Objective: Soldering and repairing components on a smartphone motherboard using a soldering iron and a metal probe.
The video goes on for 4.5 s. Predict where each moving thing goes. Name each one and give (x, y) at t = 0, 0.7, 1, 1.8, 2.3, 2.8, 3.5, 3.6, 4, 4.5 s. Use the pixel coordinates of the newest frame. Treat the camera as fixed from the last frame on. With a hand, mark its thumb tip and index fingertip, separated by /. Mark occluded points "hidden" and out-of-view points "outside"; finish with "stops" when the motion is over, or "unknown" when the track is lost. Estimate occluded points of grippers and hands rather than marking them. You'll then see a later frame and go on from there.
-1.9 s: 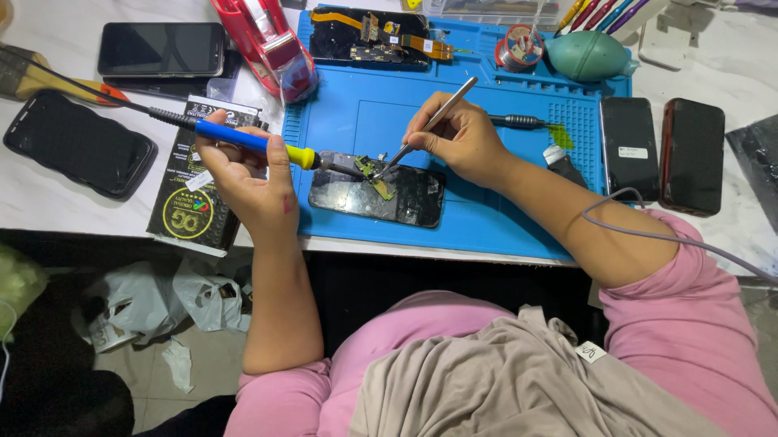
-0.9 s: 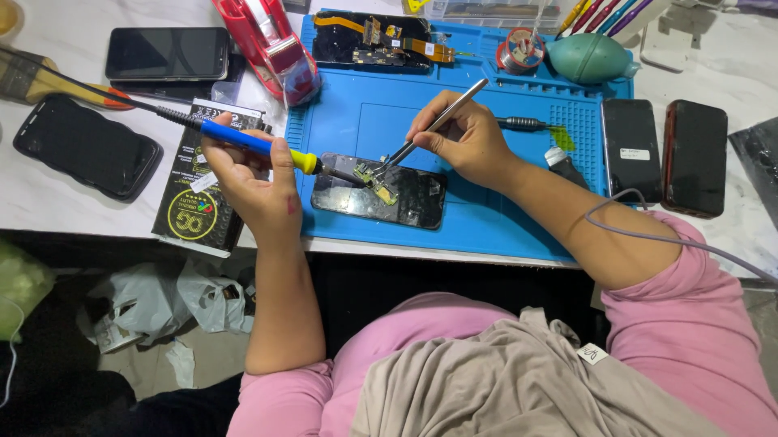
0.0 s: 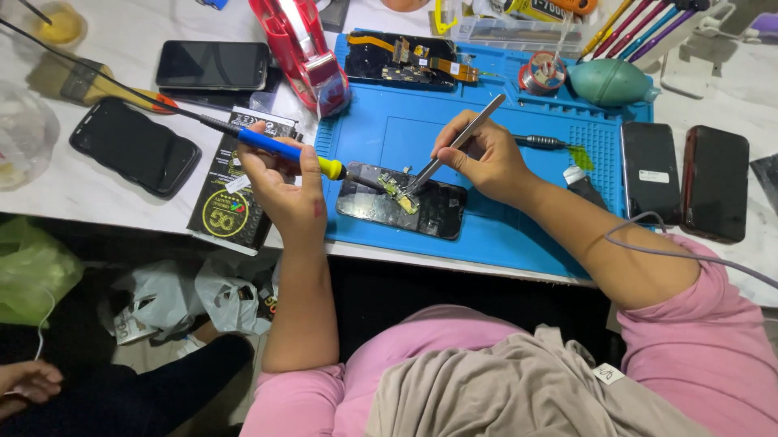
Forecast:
right hand: (434, 152)/(438, 148) (433, 149)/(440, 150) (435, 146)/(441, 147) (433, 151)/(436, 149) (432, 151)/(435, 147) (430, 148)/(435, 146) (436, 137)/(443, 136) stops

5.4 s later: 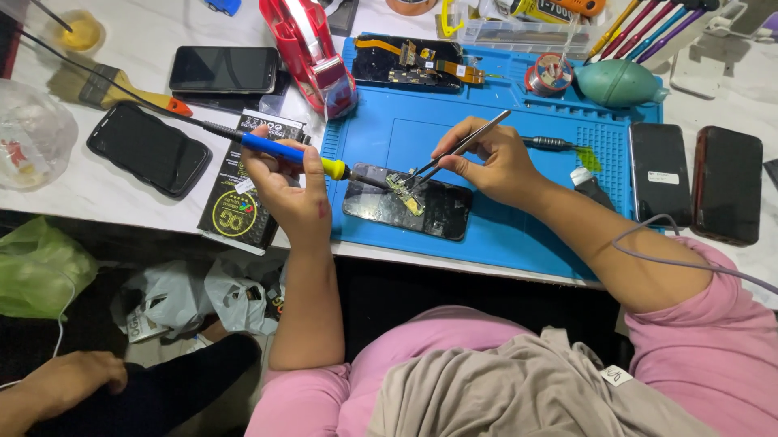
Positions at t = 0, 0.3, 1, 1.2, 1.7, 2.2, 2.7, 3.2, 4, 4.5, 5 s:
blue and yellow soldering iron: (284, 152) (288, 152) (294, 151) (294, 152) (294, 152) (296, 151) (294, 152) (292, 151) (295, 152) stops
left hand: (312, 150)/(263, 131) (315, 149)/(267, 129) (322, 150)/(272, 130) (323, 150)/(273, 130) (324, 149)/(273, 129) (325, 149)/(274, 129) (323, 148)/(273, 130) (321, 148)/(269, 131) (320, 150)/(271, 129) (326, 149)/(278, 128) (329, 149)/(280, 128)

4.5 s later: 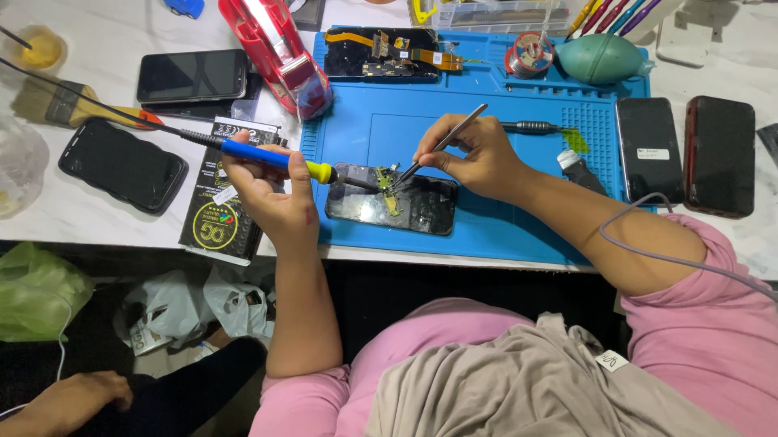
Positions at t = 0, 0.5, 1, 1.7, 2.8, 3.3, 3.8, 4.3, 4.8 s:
metal tweezers: (440, 146) (443, 144) (443, 147) (444, 152) (445, 173) stops
right hand: (413, 153)/(417, 154) (412, 151)/(418, 154) (413, 152)/(420, 156) (416, 160)/(424, 164) (418, 185)/(425, 188) stops

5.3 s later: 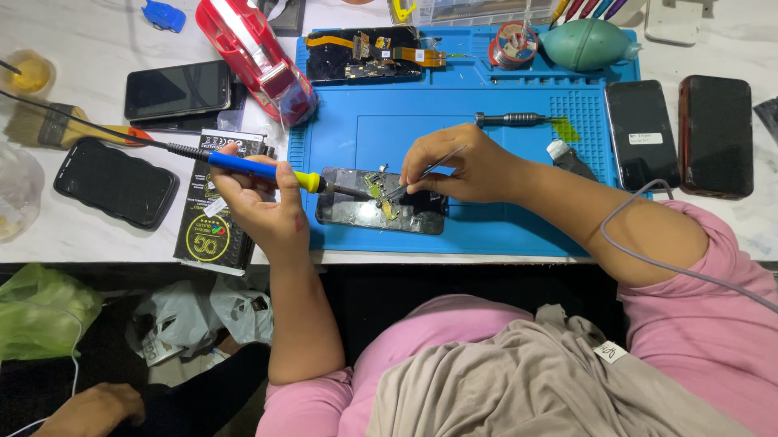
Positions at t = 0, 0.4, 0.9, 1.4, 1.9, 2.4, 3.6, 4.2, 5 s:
blue and yellow soldering iron: (257, 169) (250, 169) (258, 166) (257, 168) (248, 170) (250, 169) (238, 175) (238, 176) (250, 172)
metal tweezers: (425, 172) (425, 171) (424, 171) (424, 171) (431, 129) (433, 114) (434, 113) (434, 112) (427, 126)
small green circuit board: (381, 197) (381, 197) (381, 197) (381, 197) (384, 190) (381, 185) (379, 180) (379, 182) (384, 194)
left hand: (283, 161)/(230, 146) (279, 162)/(223, 147) (284, 160)/(231, 145) (284, 162)/(229, 146) (273, 164)/(218, 149) (275, 163)/(228, 154) (264, 166)/(219, 164) (258, 168)/(216, 164) (271, 163)/(224, 152)
right hand: (402, 186)/(405, 189) (401, 185)/(405, 188) (399, 186)/(406, 188) (402, 185)/(406, 187) (408, 142)/(415, 139) (415, 118)/(424, 116) (418, 116)/(428, 113) (418, 118)/(428, 114) (405, 140)/(413, 136)

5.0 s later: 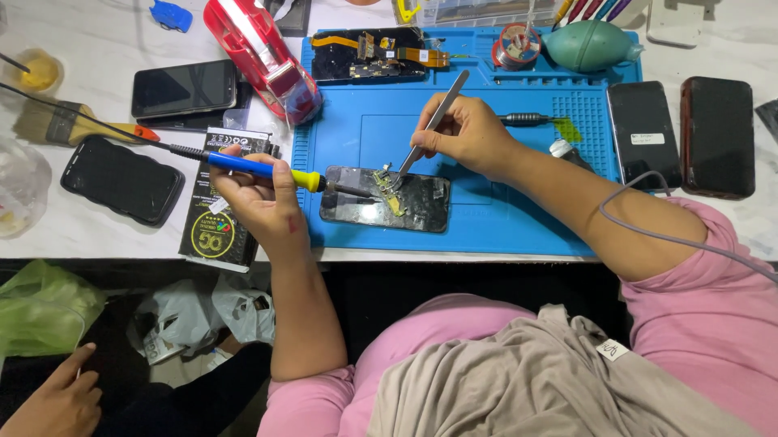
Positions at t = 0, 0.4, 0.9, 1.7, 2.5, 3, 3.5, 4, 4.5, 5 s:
metal tweezers: (432, 125) (428, 133) (428, 142) (427, 133) stops
right hand: (409, 138)/(418, 135) (406, 149)/(414, 146) (403, 155)/(408, 154) (401, 144)/(409, 145) stops

